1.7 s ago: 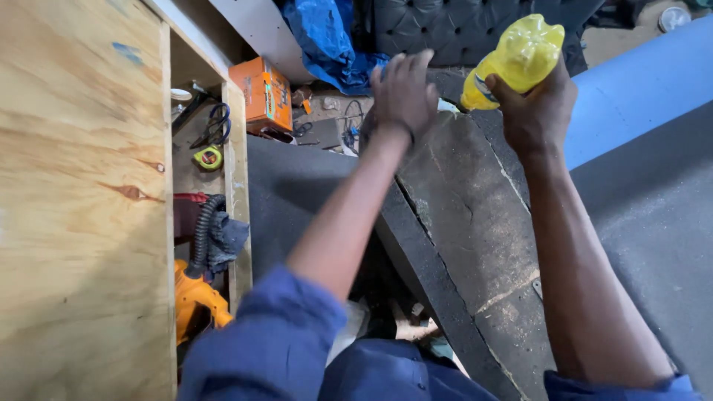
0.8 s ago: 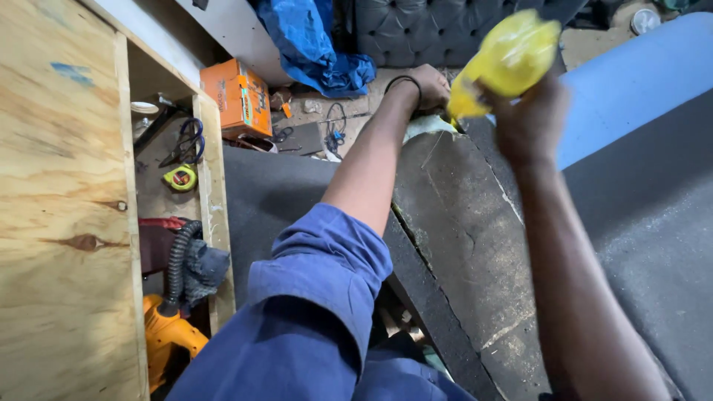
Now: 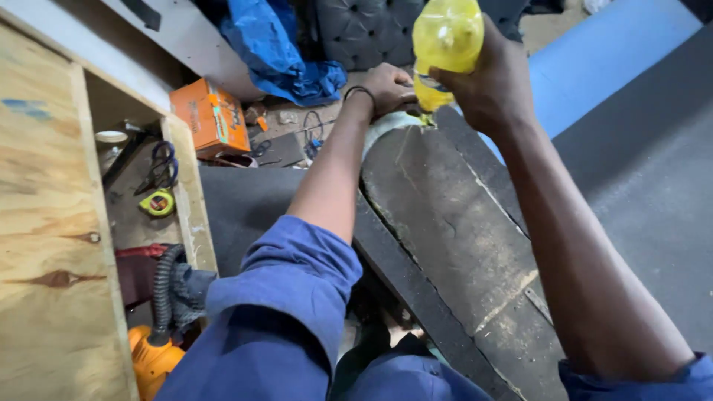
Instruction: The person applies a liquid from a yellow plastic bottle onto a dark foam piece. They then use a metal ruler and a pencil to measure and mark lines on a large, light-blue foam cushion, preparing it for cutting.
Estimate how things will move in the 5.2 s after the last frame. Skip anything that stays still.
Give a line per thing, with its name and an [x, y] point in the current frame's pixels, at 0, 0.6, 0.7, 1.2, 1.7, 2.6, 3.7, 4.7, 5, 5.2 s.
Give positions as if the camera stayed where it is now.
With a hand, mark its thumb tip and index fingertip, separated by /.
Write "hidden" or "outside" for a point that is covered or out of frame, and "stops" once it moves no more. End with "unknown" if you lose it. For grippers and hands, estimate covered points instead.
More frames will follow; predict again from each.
yellow plastic bottle: [443, 53] outside outside outside outside outside outside outside outside outside
left hand: [426, 95]/[410, 101] [410, 61]/[400, 81] [408, 58]/[397, 77] [351, 260]/[338, 251] [517, 370]/[481, 348] [705, 276]/[648, 237] outside outside outside outside
right hand: [427, 85]/[452, 34] outside outside outside outside outside outside outside outside outside

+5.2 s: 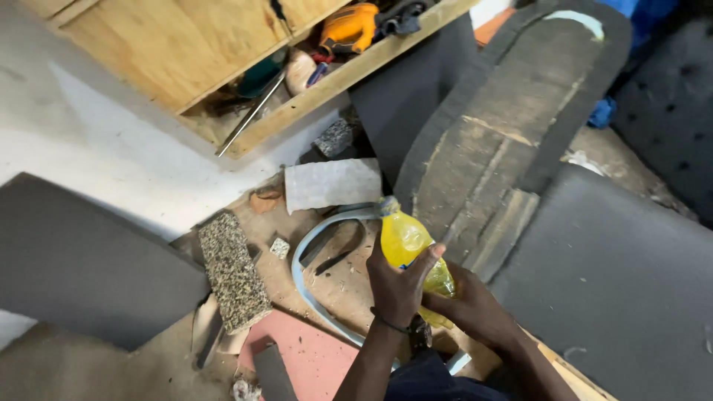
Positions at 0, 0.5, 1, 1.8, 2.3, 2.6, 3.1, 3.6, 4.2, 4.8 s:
yellow plastic bottle: [414, 256] [395, 247] [392, 210] [344, 100] [364, 108] [369, 102] [374, 106] [376, 97] [376, 110] [369, 107]
left hand: [442, 245]/[420, 236] [392, 220]/[404, 228] [404, 203]/[393, 192] [356, 116]/[357, 103] [379, 125]/[380, 111] [386, 123]/[391, 114] [397, 131]/[393, 116] [382, 92]/[397, 109] [396, 122]/[392, 116] [374, 99]/[394, 114]
right hand: [420, 294]/[414, 272] [404, 289]/[393, 266] [399, 257]/[409, 228] [324, 141]/[359, 128] [336, 150]/[370, 153] [338, 143]/[373, 139] [351, 145]/[382, 139] [351, 138]/[379, 132] [355, 137]/[383, 146] [342, 121]/[360, 129]

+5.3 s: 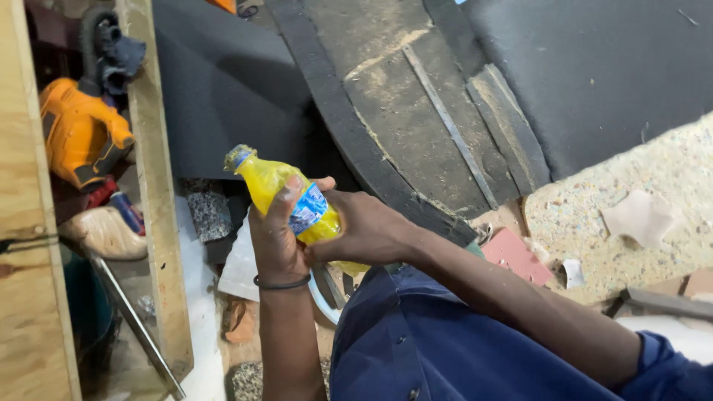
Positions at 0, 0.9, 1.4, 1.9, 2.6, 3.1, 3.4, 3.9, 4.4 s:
yellow plastic bottle: [295, 204] [163, 242] [124, 268] stops
thin metal ruler-like blade: [450, 127] [450, 127] [450, 127] [447, 123] [445, 125] [634, 200] outside [560, 280] [568, 291]
left hand: [301, 181]/[298, 173] [185, 257]/[158, 254] [196, 228]/[147, 238] [359, 164]/[328, 143] [395, 199]/[353, 214] [461, 216]/[391, 223] [465, 252]/[394, 227] [450, 239]/[405, 216] [581, 265]/[562, 250]
right hand: [305, 261]/[313, 222] [348, 256]/[339, 212] [317, 277]/[305, 236] [454, 140]/[463, 129] [459, 137]/[460, 130] outside outside [570, 304]/[565, 279] [563, 301]/[555, 296]

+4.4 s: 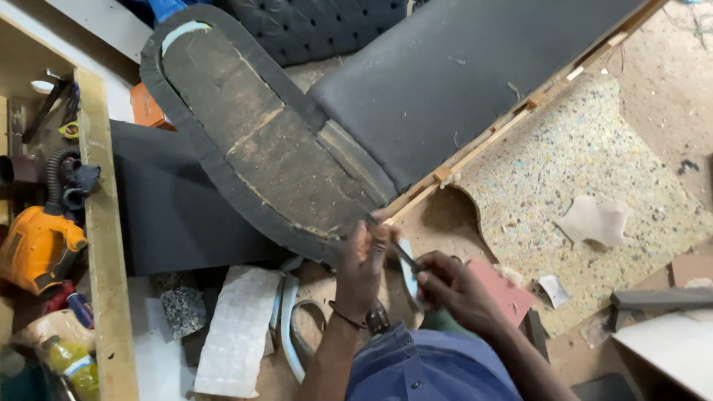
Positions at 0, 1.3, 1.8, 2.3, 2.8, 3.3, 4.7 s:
thin metal ruler-like blade: [410, 262] [383, 233] [403, 211] [293, 142] [182, 82] [263, 89] [260, 149]
yellow tape measure: [70, 130] [70, 130] [70, 130] [70, 130] [70, 130] [88, 118] [258, 175]
left hand: [379, 228]/[391, 228] [339, 212]/[357, 220] outside/[146, 340] [179, 261]/[205, 248] [134, 122]/[141, 128] [77, 107]/[74, 111] [251, 187]/[244, 169]
right hand: [421, 275]/[417, 274] [405, 239]/[410, 250] [425, 244]/[443, 255] [290, 158]/[305, 168] [194, 105]/[212, 118] [274, 122]/[284, 141] [261, 178]/[271, 171]

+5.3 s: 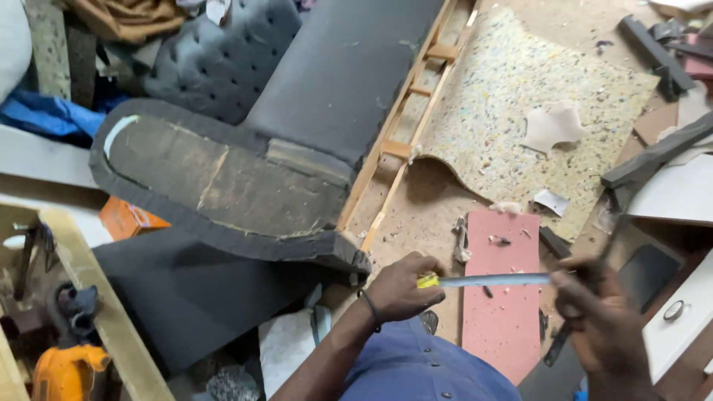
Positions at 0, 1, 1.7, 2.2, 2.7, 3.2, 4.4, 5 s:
thin metal ruler-like blade: [590, 284] outside outside outside outside outside outside outside
yellow tape measure: [428, 282] [456, 61] outside outside outside outside outside outside
left hand: [438, 291]/[446, 281] [470, 55]/[469, 63] outside outside outside outside outside outside
right hand: [557, 278]/[565, 267] [561, 4]/[551, 13] outside outside outside outside outside outside

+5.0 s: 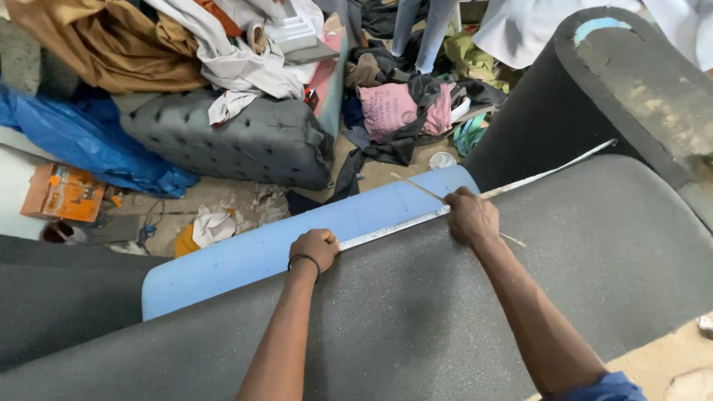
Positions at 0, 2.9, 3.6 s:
thin metal ruler-like blade: [458, 209] [203, 297] [166, 317]
yellow tape measure: [330, 247] outside outside
left hand: [336, 248]/[339, 251] outside outside
right hand: [452, 212]/[444, 205] [195, 303]/[209, 308] [181, 317]/[170, 317]

